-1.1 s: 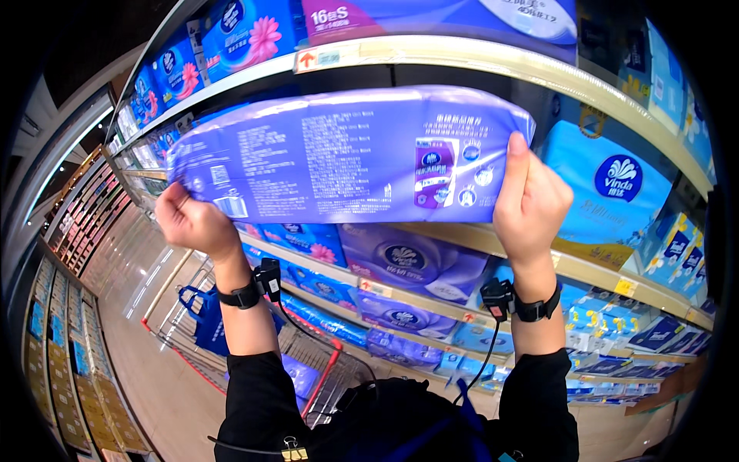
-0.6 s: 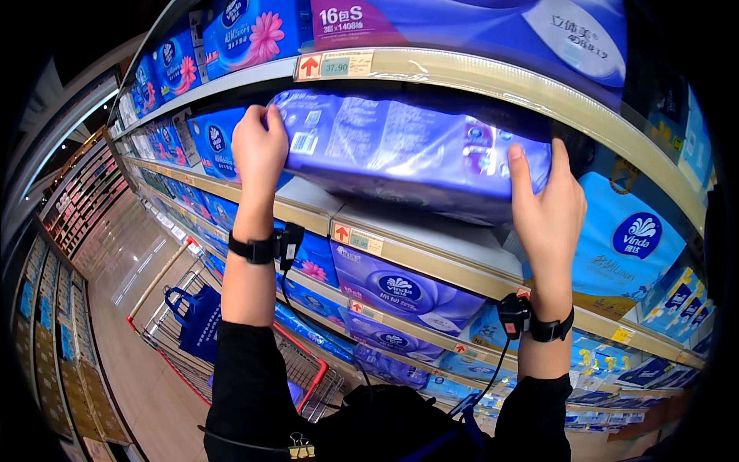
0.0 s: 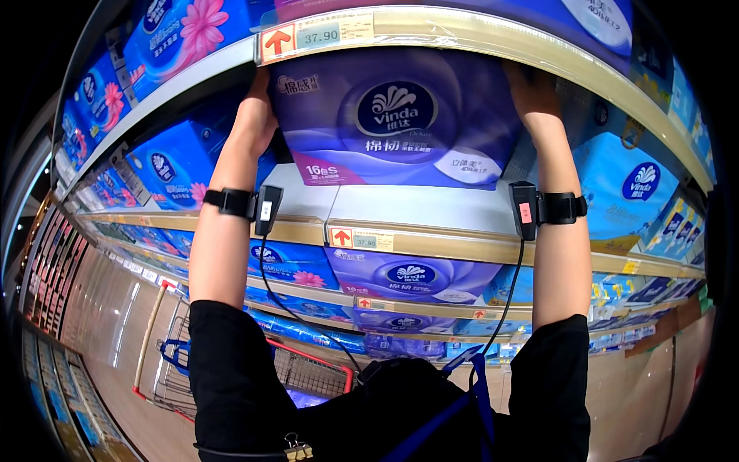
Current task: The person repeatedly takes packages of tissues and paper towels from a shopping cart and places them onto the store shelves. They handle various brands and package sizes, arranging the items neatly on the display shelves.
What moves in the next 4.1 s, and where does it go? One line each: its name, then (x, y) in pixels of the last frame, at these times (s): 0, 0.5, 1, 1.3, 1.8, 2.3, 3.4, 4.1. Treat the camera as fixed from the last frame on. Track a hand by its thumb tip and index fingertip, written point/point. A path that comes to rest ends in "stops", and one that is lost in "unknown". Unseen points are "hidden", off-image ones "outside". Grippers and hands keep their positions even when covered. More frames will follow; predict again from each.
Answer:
purple Vinda tissue multipack: (393, 119) (396, 117) (403, 109) (409, 108) (421, 109) (439, 106) (426, 89) (439, 104)
left hand: (274, 71)/(289, 69) (323, 127)/(303, 95) (337, 116)/(323, 87) (352, 96)/(327, 73) (366, 94)/(345, 75) (386, 101)/(354, 66) (379, 118)/(376, 108) (439, 276)/(460, 281)
right hand: (496, 62)/(523, 51) (463, 135)/(513, 99) (464, 133)/(491, 84) (464, 89)/(476, 41) (476, 111)/(458, 47) (495, 96)/(486, 43) (465, 66)/(455, 39) (272, 389)/(232, 368)

